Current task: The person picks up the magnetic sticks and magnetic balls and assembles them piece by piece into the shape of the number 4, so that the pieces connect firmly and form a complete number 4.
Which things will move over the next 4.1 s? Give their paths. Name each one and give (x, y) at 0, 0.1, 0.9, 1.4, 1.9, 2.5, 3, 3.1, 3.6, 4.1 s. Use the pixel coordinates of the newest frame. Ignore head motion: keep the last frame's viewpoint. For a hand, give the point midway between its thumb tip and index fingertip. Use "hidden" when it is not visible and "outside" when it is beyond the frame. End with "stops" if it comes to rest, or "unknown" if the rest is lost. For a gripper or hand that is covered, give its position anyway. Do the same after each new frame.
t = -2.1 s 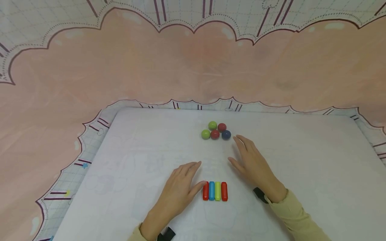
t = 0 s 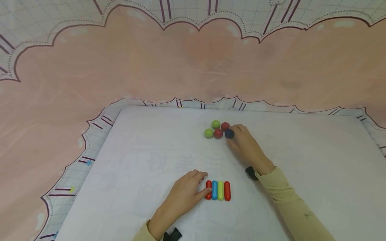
red magnetic stick: (209, 190) (209, 190) (209, 190) (209, 190) (209, 190) (208, 189) (205, 186) (205, 185) (204, 182) (203, 178)

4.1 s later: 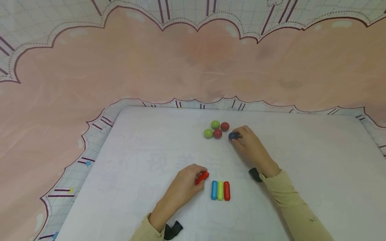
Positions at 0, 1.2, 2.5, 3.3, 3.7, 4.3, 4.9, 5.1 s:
red magnetic stick: (202, 178) (205, 167) (211, 157) (213, 156) stops
dark blue magnetic ball: (233, 137) (235, 142) (233, 148) (229, 151) (228, 151) (227, 152) (227, 154) (228, 156)
left hand: (201, 177) (205, 168) (210, 158) (213, 157) stops
right hand: (229, 137) (231, 143) (228, 149) (225, 152) (223, 154) (223, 154) (221, 156) (221, 157)

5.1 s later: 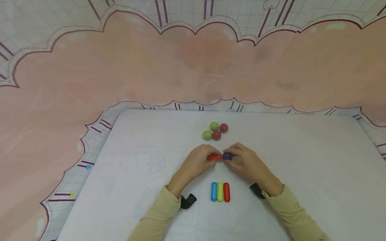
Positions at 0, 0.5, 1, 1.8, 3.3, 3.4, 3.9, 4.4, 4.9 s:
left hand: (213, 158) (214, 158) (211, 158) (206, 151) (205, 134) (205, 133) (205, 134) (205, 136) (203, 138)

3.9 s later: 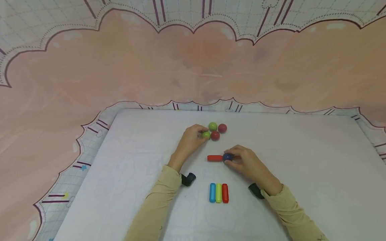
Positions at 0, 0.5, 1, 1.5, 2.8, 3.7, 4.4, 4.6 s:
green magnetic ball: (206, 135) (206, 136) (204, 140) (200, 145) (199, 154) (201, 156) stops
left hand: (204, 135) (203, 136) (201, 139) (198, 144) (197, 153) (199, 156) stops

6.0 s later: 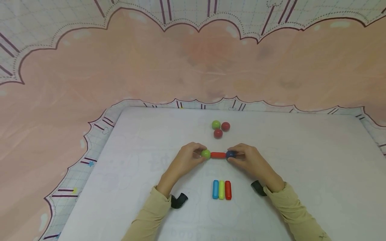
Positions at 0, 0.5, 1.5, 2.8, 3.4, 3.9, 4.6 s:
light blue magnetic stick: (216, 189) (216, 189) (216, 189) (216, 189) (214, 184) (208, 171) (202, 155)
left hand: (202, 154) (202, 154) (209, 177) (213, 189) (210, 185) (205, 171) (198, 156)

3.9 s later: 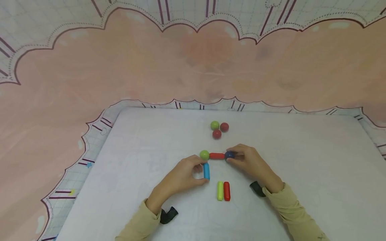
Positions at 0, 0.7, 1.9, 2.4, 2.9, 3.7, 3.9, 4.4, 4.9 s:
light blue magnetic stick: (206, 172) (201, 156) (202, 142) (204, 142) stops
left hand: (204, 172) (197, 157) (198, 142) (200, 142) (200, 142) (200, 143) (200, 143) (203, 148) (208, 159)

